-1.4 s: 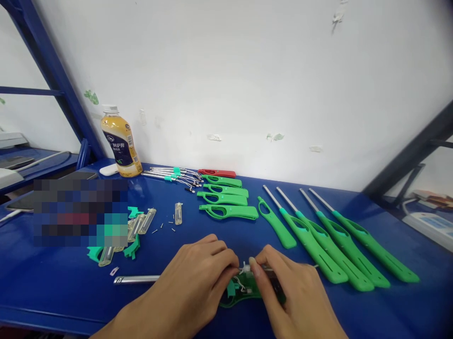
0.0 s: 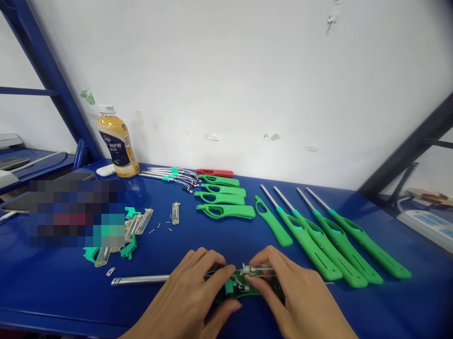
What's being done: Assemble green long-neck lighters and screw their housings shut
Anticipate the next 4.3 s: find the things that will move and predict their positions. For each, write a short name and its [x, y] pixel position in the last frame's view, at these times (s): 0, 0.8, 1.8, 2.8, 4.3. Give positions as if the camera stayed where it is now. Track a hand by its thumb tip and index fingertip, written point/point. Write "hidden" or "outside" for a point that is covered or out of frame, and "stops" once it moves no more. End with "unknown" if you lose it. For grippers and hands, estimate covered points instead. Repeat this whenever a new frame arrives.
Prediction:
green long-neck lighter: [236, 285] [237, 283] [242, 285] [232, 284] [221, 282]
small red-collared screwdriver: [327, 283] [332, 285] [340, 290] [346, 271] [364, 293]
clear fuel cartridge: [259, 271] [252, 277] [253, 281] [260, 280] [260, 280]
left hand: [230, 297]/[238, 274] [225, 292]/[239, 285] [228, 294]/[248, 287] [212, 261]/[223, 271] [186, 271]/[195, 268]
right hand: [252, 271]/[252, 272] [260, 271]/[240, 268] [261, 278]/[244, 276] [272, 234]/[279, 222] [282, 253]/[289, 241]

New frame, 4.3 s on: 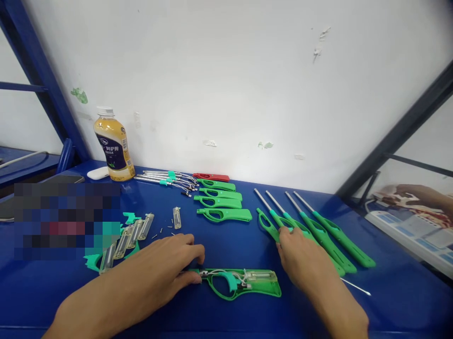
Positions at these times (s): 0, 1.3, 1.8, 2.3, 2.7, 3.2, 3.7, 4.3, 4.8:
green housing cover half: [273, 229] [274, 257] [249, 280] [246, 282] [245, 282] [245, 280] [245, 280] [245, 281] [245, 275]
left hand: [192, 273]/[201, 269] [182, 261]/[199, 233] [201, 277]/[213, 264] [197, 272]/[201, 280] [198, 273]/[200, 281] [197, 273]/[201, 281] [198, 271]/[199, 285] [192, 268]/[197, 283] [176, 262]/[201, 248]
right hand: [277, 251]/[283, 240] [287, 273]/[279, 256] [276, 295]/[254, 274] [270, 295]/[249, 275] [269, 293]/[248, 273] [268, 293]/[249, 273] [268, 296]/[250, 277] [266, 298]/[252, 276] [262, 296]/[258, 272]

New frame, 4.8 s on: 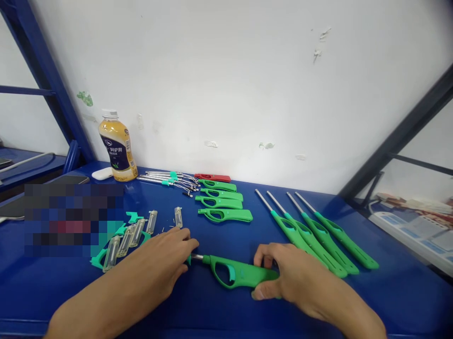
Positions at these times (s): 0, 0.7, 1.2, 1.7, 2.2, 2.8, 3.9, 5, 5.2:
green long-neck lighter: [226, 271] [250, 252] [242, 252] [239, 257] [235, 232] [243, 261] [233, 268] stops
green housing cover half: [245, 274] [272, 255] [267, 257] [263, 260] [260, 232] hidden hidden hidden hidden
small red-collared screwdriver: hidden [326, 259] [323, 260] [316, 259] [322, 251] [327, 268] hidden [326, 242] [322, 235]
left hand: [177, 261]/[201, 247] [212, 242]/[223, 226] [200, 232]/[219, 234] [196, 238]/[219, 239] [184, 229]/[216, 220] [224, 258]/[222, 278] unknown
right hand: [262, 295]/[258, 272] [278, 266]/[290, 279] [269, 263]/[283, 283] [266, 263]/[276, 279] [266, 249]/[260, 225] [283, 267]/[276, 253] [267, 255]/[265, 245] [298, 228]/[298, 223] [300, 221]/[300, 221]

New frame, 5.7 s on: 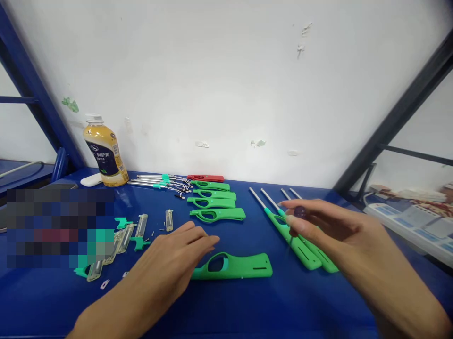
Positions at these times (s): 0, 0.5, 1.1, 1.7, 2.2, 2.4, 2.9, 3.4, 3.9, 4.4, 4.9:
green long-neck lighter: [219, 267] [219, 267] [219, 267] [219, 267] [219, 267] [219, 267] [228, 266] [211, 267] [209, 267] [209, 265] [224, 262]
small red-collared screwdriver: [295, 224] [273, 230] [269, 231] [271, 229] [270, 230] [269, 229] [297, 237] [300, 239] [296, 237] [294, 238] [281, 235]
left hand: [197, 247]/[219, 243] [221, 251]/[232, 257] [222, 250]/[234, 255] [222, 250]/[234, 254] [222, 250]/[235, 256] [222, 250]/[235, 256] [244, 256]/[261, 242] [262, 256]/[279, 251] [262, 258]/[277, 251] [262, 256]/[275, 252] [237, 269]/[247, 258]
right hand: [285, 218]/[280, 208] [279, 214]/[282, 209] [274, 217]/[277, 211] [278, 216]/[280, 208] [280, 215]/[275, 200] [281, 215]/[276, 200] [304, 221]/[301, 203] [307, 226]/[288, 220] [299, 221]/[282, 219] [295, 223]/[279, 220] [276, 217]/[274, 217]

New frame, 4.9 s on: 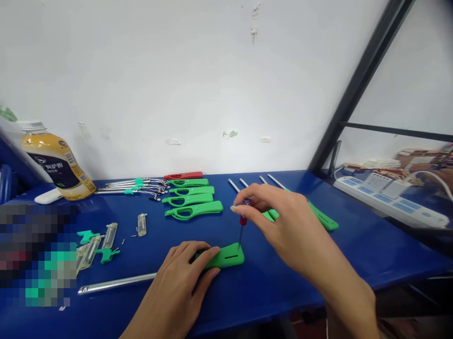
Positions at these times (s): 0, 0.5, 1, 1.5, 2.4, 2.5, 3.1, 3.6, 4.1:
green long-neck lighter: [202, 258] [193, 260] stops
small red-collared screwdriver: [243, 221] [232, 224] [231, 223] [223, 229] [228, 226] stops
left hand: [211, 262]/[222, 249] [201, 262]/[214, 250] [202, 262]/[215, 250] [204, 267]/[215, 251] [203, 267]/[215, 254] [203, 267]/[214, 253] [203, 266]/[215, 251] stops
right hand: [238, 205]/[236, 206] [221, 212]/[223, 211] [229, 211]/[225, 217] [230, 215]/[214, 221] [229, 213]/[223, 211] [222, 215]/[227, 217] [212, 204]/[232, 227] [237, 206]/[231, 228] [219, 207]/[233, 213]

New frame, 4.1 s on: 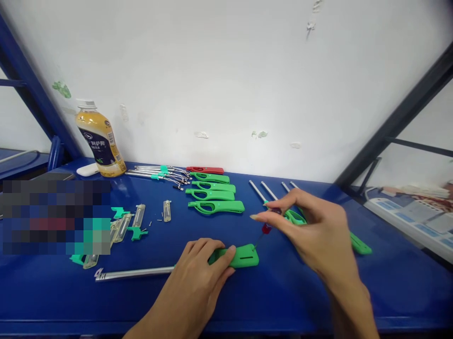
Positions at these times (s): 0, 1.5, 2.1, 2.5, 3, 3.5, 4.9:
green long-neck lighter: [217, 256] [217, 256] [216, 255] [218, 256] [216, 256] [218, 255] [312, 266]
small red-collared screwdriver: [266, 229] [273, 234] [264, 231] [264, 233] [272, 228] [275, 227] [435, 256]
left hand: [227, 259]/[238, 251] [228, 263]/[239, 251] [228, 262]/[239, 253] [228, 263]/[240, 251] [228, 262]/[239, 252] [228, 261]/[239, 251] [291, 257]/[298, 249]
right hand: [257, 208]/[272, 217] [277, 221]/[257, 204] [266, 221]/[254, 217] [268, 219]/[250, 211] [274, 215]/[262, 209] [274, 217]/[264, 210] outside

